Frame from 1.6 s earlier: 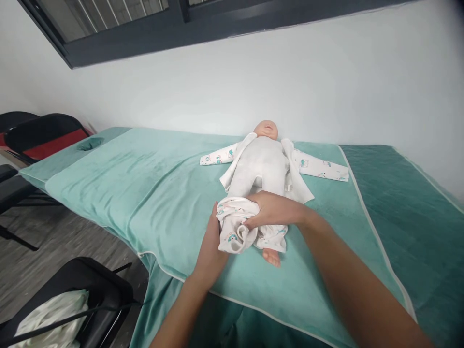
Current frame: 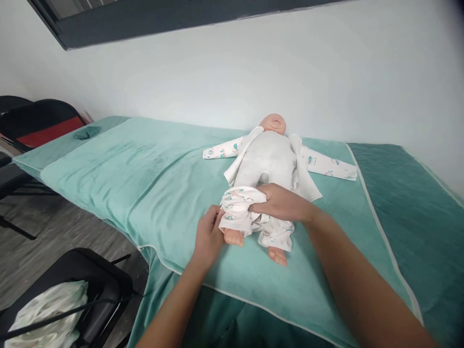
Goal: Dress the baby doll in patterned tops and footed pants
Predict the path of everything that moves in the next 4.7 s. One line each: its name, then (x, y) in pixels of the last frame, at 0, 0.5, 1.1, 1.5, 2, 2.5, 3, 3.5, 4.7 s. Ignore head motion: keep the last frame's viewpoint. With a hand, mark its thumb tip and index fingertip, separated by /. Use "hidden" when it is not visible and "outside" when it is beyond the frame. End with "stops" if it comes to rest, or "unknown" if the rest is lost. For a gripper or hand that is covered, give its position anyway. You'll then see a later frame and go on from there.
white patterned baby pants: (252, 218) (260, 214) (258, 217) (258, 217) (258, 217) (258, 217) (258, 217) (258, 217) (258, 212)
left hand: (227, 212)/(227, 223) (229, 225)/(231, 229) (231, 158)/(233, 162) (238, 152)/(236, 157) (209, 157)/(206, 158) (217, 161)/(220, 157) (238, 182)/(232, 189) (238, 180)/(236, 183) (233, 181)/(229, 185)
right hand: (252, 209)/(253, 212) (260, 201)/(265, 197) (293, 158)/(295, 161) (297, 160)/(303, 163) (320, 165)/(324, 166) (320, 170)/(321, 166) (289, 179)/(295, 196) (289, 182)/(293, 194) (283, 181)/(286, 190)

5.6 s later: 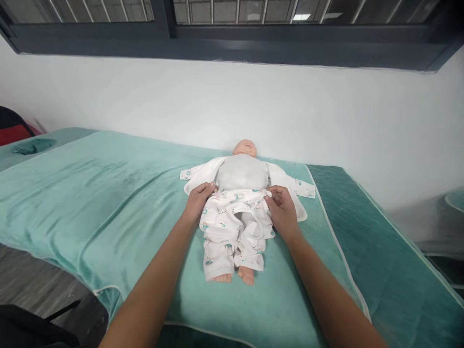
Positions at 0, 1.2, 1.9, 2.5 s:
left hand: (216, 185)/(215, 195) (217, 175)/(213, 178) (226, 181)/(228, 185) (226, 185)/(227, 185)
right hand: (266, 196)/(267, 191) (267, 186)/(268, 195) (262, 194)/(266, 191) (255, 196)/(253, 191)

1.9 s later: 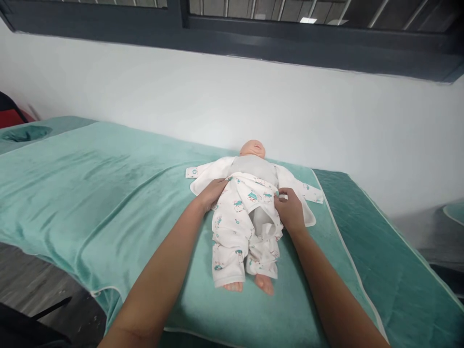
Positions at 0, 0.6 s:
right hand: (273, 197)/(276, 194) (267, 199)/(264, 193)

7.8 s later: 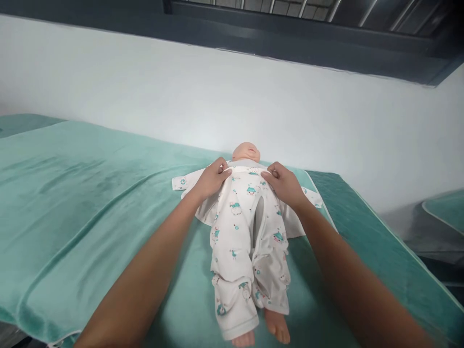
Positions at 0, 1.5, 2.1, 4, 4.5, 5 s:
left hand: (231, 172)/(225, 175) (231, 184)/(230, 194) unknown
right hand: (263, 174)/(271, 180) (270, 198)/(263, 198) (265, 192)/(262, 190) unknown

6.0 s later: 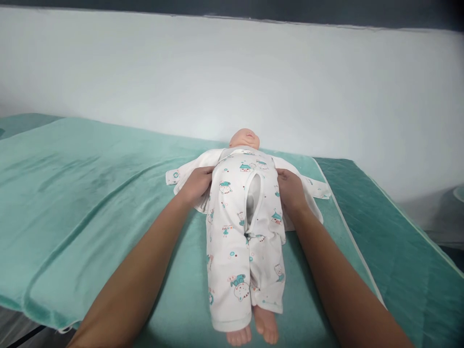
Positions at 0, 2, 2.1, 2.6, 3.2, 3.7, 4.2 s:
white patterned baby pants: (244, 234) (240, 215) (240, 215) (242, 216) (239, 220) (241, 226) (242, 220)
left hand: (220, 178)/(228, 174) (215, 200)/(219, 185) (211, 210)/(218, 198) (203, 273)/(208, 271) (200, 333)/(189, 296) (182, 324)/(182, 314) (198, 274)/(206, 266)

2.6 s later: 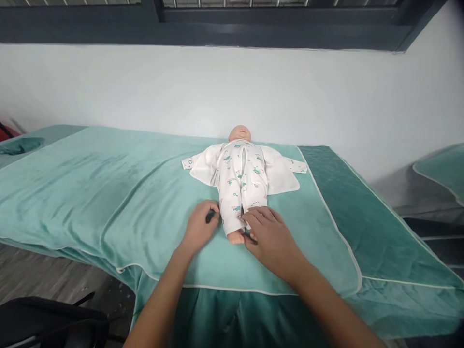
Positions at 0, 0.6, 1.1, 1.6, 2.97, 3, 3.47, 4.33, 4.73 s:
left hand: (218, 215)/(221, 213) (219, 238)/(211, 223) (209, 232)/(208, 231) (214, 216)/(219, 212) (221, 193)/(225, 189) (221, 194)/(226, 189) (222, 191)/(226, 186) (220, 187)/(222, 185) (205, 192)/(214, 192)
right hand: (245, 232)/(239, 224) (233, 239)/(227, 241) (253, 240)/(248, 236) (259, 232)/(258, 231) (246, 235)/(245, 237) (254, 225)/(251, 225) (256, 197)/(252, 195) (252, 195)/(251, 187) (254, 197)/(252, 189)

